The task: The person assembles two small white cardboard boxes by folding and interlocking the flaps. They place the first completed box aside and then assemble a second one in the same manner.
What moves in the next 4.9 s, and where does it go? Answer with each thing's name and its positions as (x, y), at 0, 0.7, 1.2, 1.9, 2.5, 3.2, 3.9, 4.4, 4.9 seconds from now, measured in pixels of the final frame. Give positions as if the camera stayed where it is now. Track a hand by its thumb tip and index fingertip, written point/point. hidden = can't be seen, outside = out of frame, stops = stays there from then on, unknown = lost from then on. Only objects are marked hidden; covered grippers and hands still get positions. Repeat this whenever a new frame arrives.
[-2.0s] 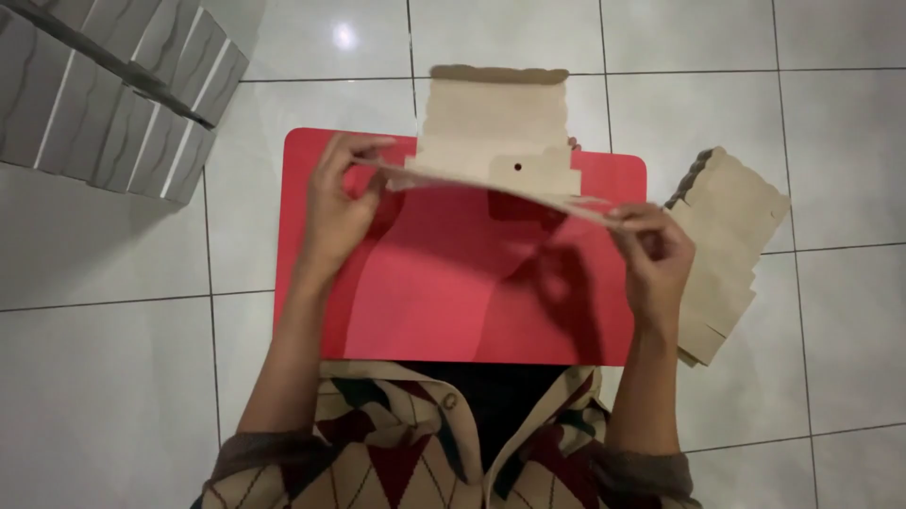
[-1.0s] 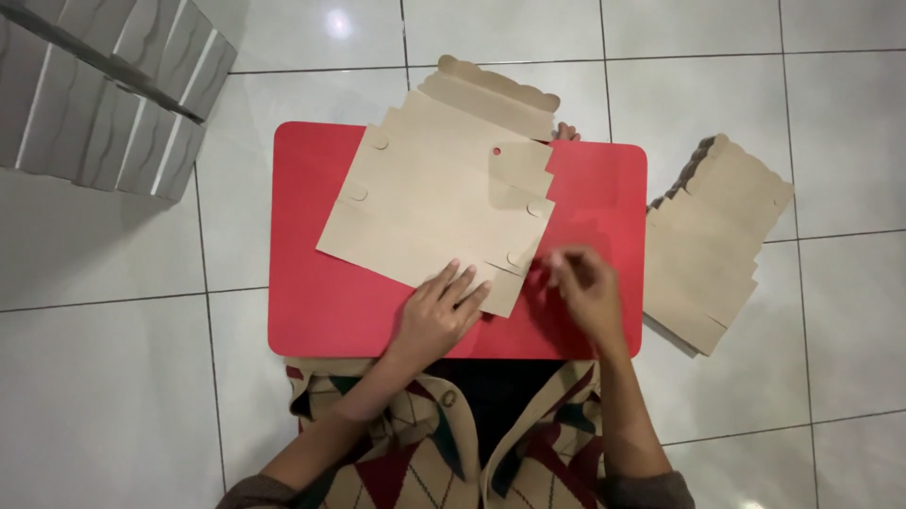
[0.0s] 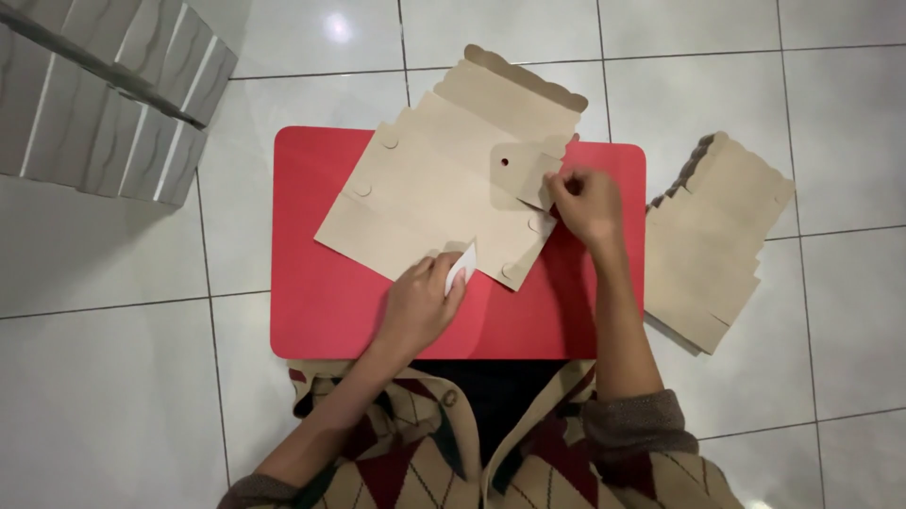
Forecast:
white cardboard box with brown inside: (453, 181) (428, 184) (428, 190) (436, 178) (432, 176) (436, 185) (454, 187) (410, 200) (411, 187)
left hand: (462, 275)/(459, 261) (474, 251)/(475, 232) (483, 237)/(485, 227) (475, 215)/(474, 173) (461, 222)/(477, 195) (461, 230)/(462, 206) (459, 253)/(434, 231) (470, 248)/(473, 234) (476, 228)/(464, 200)
right hand: (553, 180)/(553, 192) (503, 232)/(527, 241) (503, 237)/(515, 234) (544, 227)/(545, 235) (500, 214)/(507, 226) (497, 212)/(518, 213) (497, 227)/(563, 177) (494, 243)/(503, 229) (499, 224)/(499, 220)

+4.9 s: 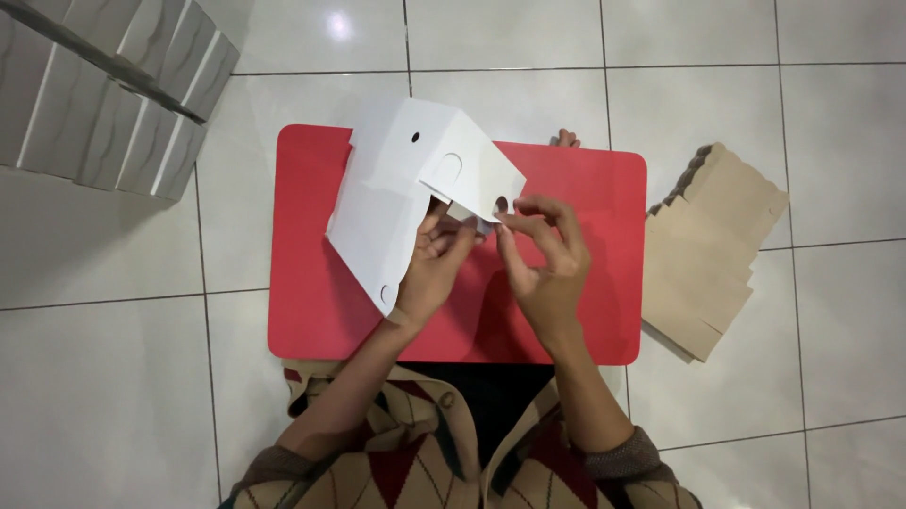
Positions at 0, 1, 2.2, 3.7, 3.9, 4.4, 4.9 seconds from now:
white cardboard box with brown inside: (413, 184) (427, 177) (519, 196) (478, 225) (484, 260) (493, 268) (485, 269)
left hand: (476, 227)/(465, 198) (487, 232)/(484, 211) (442, 267)/(457, 249) (558, 269)/(540, 196) (560, 290)/(558, 228) (528, 255)/(531, 230) (400, 200)/(454, 218)
right hand: (501, 223)/(501, 218) (486, 238)/(493, 238) (602, 192)/(648, 137) (595, 284)/(560, 226) (556, 228)/(574, 193) (580, 215)/(581, 210) (537, 234)/(567, 223)

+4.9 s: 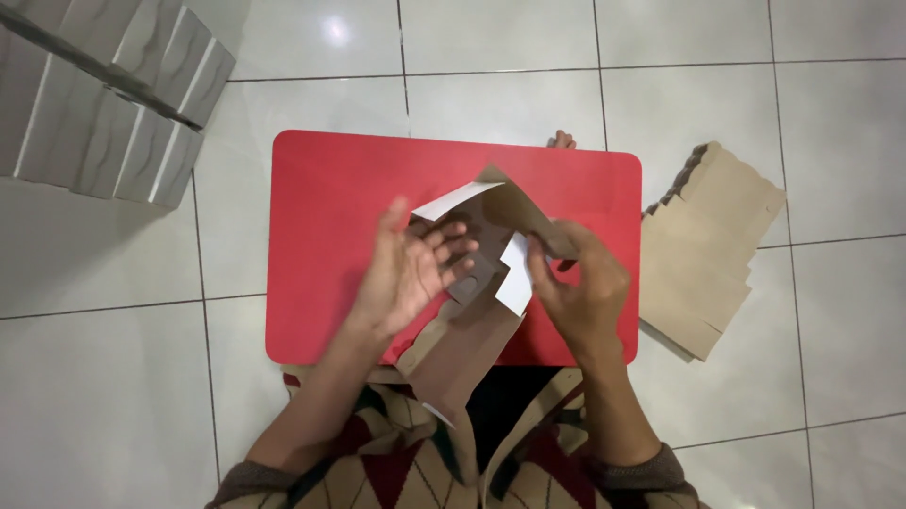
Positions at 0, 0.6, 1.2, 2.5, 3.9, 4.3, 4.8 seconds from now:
white cardboard box with brown inside: (478, 271) (484, 268) (450, 171) (461, 183) (454, 198) (456, 191) (463, 189)
left hand: (394, 203)/(448, 221) (453, 237)/(454, 224) (495, 225)/(494, 205) (510, 229)/(512, 205) (507, 242)/(501, 232) (506, 237)/(502, 227) (512, 243)/(508, 241)
right hand: (531, 235)/(559, 224) (528, 235)/(551, 233) (520, 234)/(529, 221) (521, 224)/(529, 226) (523, 230)/(527, 225) stops

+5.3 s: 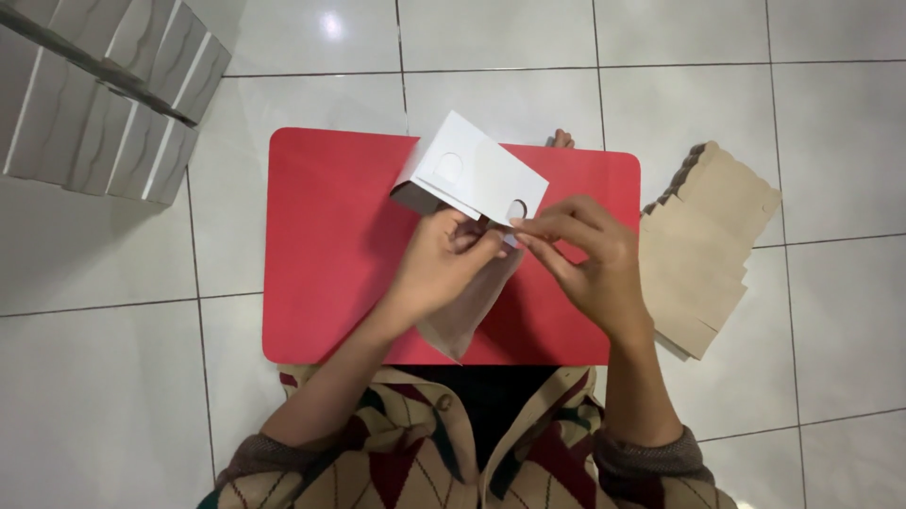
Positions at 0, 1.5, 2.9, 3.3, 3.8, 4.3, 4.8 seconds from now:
white cardboard box with brown inside: (470, 191) (501, 191) (504, 221) (465, 192) (458, 193) (447, 190) (490, 235)
left hand: (514, 229)/(511, 231) (394, 197)/(507, 212) (513, 211)/(513, 199) (522, 234)/(520, 220) (507, 232)/(510, 218) (497, 235)/(491, 224) (393, 259)/(392, 256)
right hand: (520, 235)/(513, 223) (527, 225)/(550, 186) (562, 228)/(561, 229) (533, 232)/(538, 244) (521, 235)/(525, 236) (495, 254)/(518, 242) (585, 194)/(574, 183)

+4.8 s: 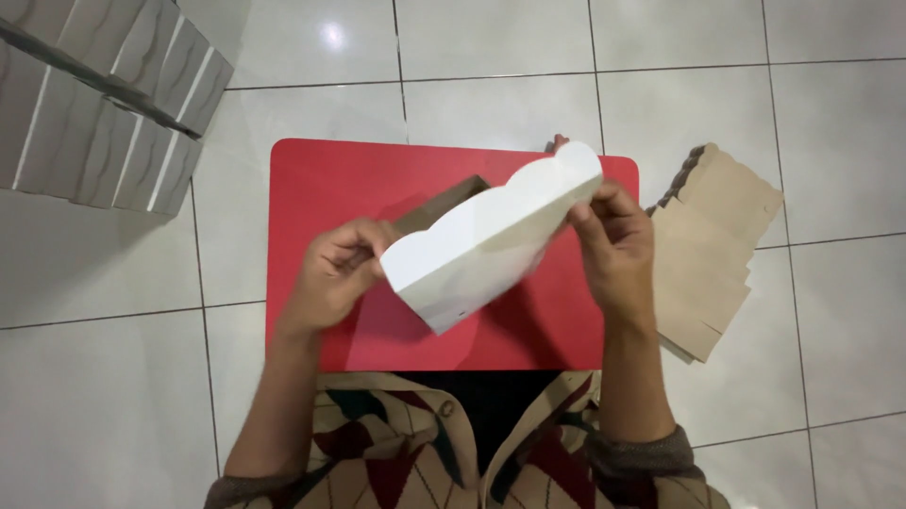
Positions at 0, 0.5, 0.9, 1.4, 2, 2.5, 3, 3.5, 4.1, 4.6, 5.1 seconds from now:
white cardboard box with brown inside: (484, 238) (507, 210) (501, 216) (502, 217) (500, 231) (503, 220) (499, 216) (498, 204) (444, 182) (461, 195) (461, 207)
left hand: (390, 262)/(389, 260) (480, 242)/(474, 223) (481, 254)/(463, 246) (465, 277)/(499, 211) (473, 278)/(488, 220) (483, 277)/(495, 230) (478, 273)/(493, 220) (488, 262)/(498, 164) (426, 139)/(413, 106) (390, 168)/(402, 113) (389, 218)/(409, 199)
right hand: (576, 196)/(566, 185) (523, 251)/(522, 253) (506, 266)/(511, 264) (521, 241)/(519, 250) (526, 238)/(521, 245) (519, 234)/(520, 236) (520, 226)/(515, 229) (509, 224)/(496, 209) (505, 242)/(553, 207) (550, 170)/(555, 127) (533, 232)/(529, 225)

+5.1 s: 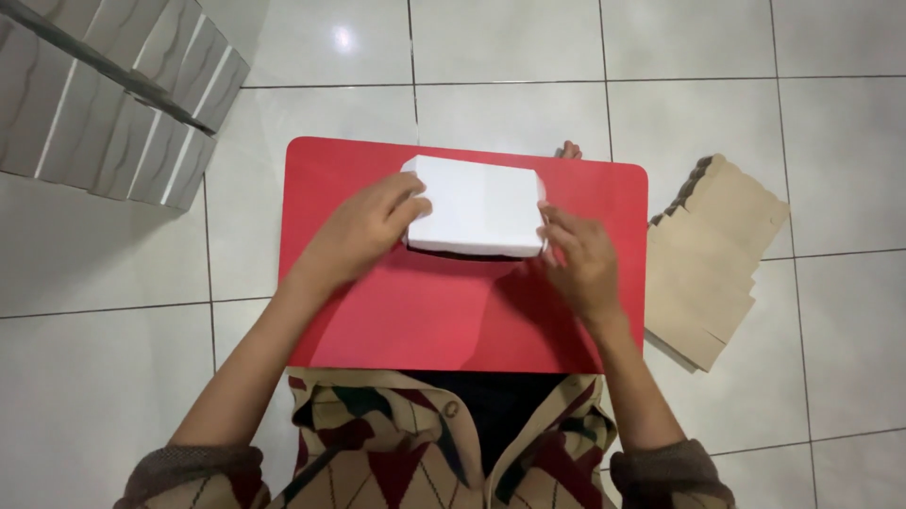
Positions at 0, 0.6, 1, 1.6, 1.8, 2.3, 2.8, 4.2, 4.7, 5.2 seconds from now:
white cardboard box with brown inside: (474, 208) (471, 212) (471, 213) (470, 214) (468, 213) (476, 212) (485, 198) (480, 182) (477, 193) (465, 212)
left hand: (402, 217)/(423, 198) (418, 277)/(422, 214) (417, 278)/(427, 216) (414, 285)/(422, 222) (418, 282)/(423, 223) (414, 284)/(455, 214) (457, 288)/(461, 213) (507, 236)/(488, 151) (494, 236)/(482, 155) (493, 271)/(503, 195)
right hand: (544, 235)/(541, 228) (522, 264)/(551, 221) (522, 259)/(547, 223) (525, 261)/(529, 255) (524, 260)/(525, 254) (534, 249)/(531, 237) (454, 277)/(532, 215) (527, 202)/(538, 181) (533, 205)/(538, 193) (558, 220)/(561, 204)

